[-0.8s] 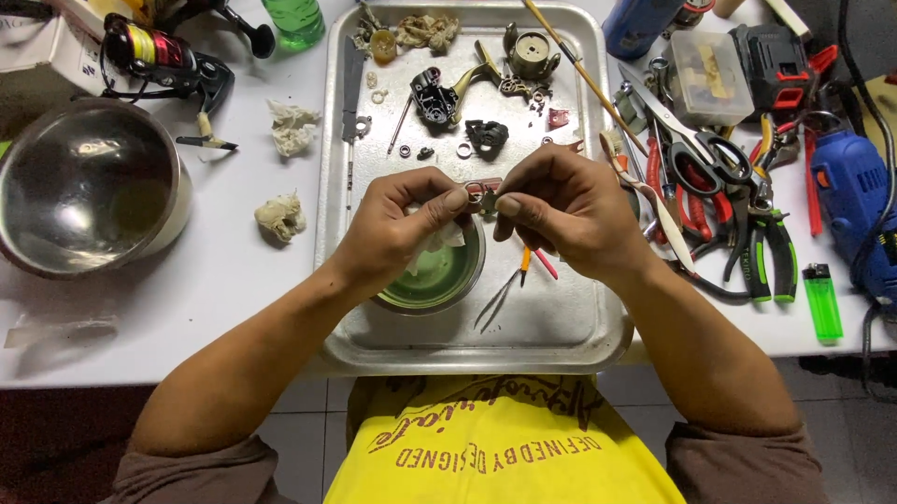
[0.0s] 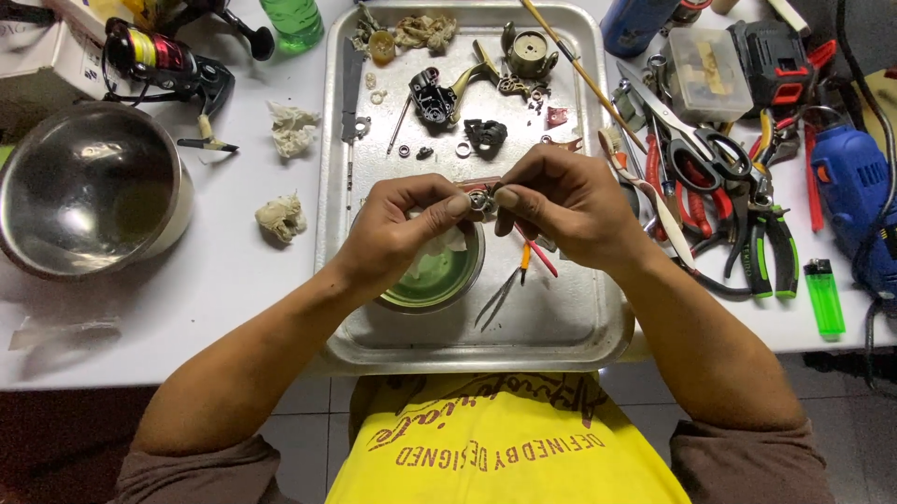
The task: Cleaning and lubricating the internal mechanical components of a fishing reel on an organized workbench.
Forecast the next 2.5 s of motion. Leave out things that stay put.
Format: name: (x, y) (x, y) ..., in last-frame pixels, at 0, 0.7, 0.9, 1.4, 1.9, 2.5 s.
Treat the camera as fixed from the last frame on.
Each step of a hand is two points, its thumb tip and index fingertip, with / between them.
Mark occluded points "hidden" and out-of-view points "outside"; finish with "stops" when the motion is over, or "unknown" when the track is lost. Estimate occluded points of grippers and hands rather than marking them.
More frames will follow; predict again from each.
small piece of white tissue: (443, 242) (454, 251) (454, 253) (461, 251) (463, 254) (455, 262)
left hand: (474, 200)/(488, 215) (483, 214)/(491, 237) stops
right hand: (499, 194)/(492, 189) (491, 220)/(484, 204) (488, 222)/(482, 208) (485, 217)/(489, 223) (482, 222)/(489, 226) (492, 216)/(495, 230)

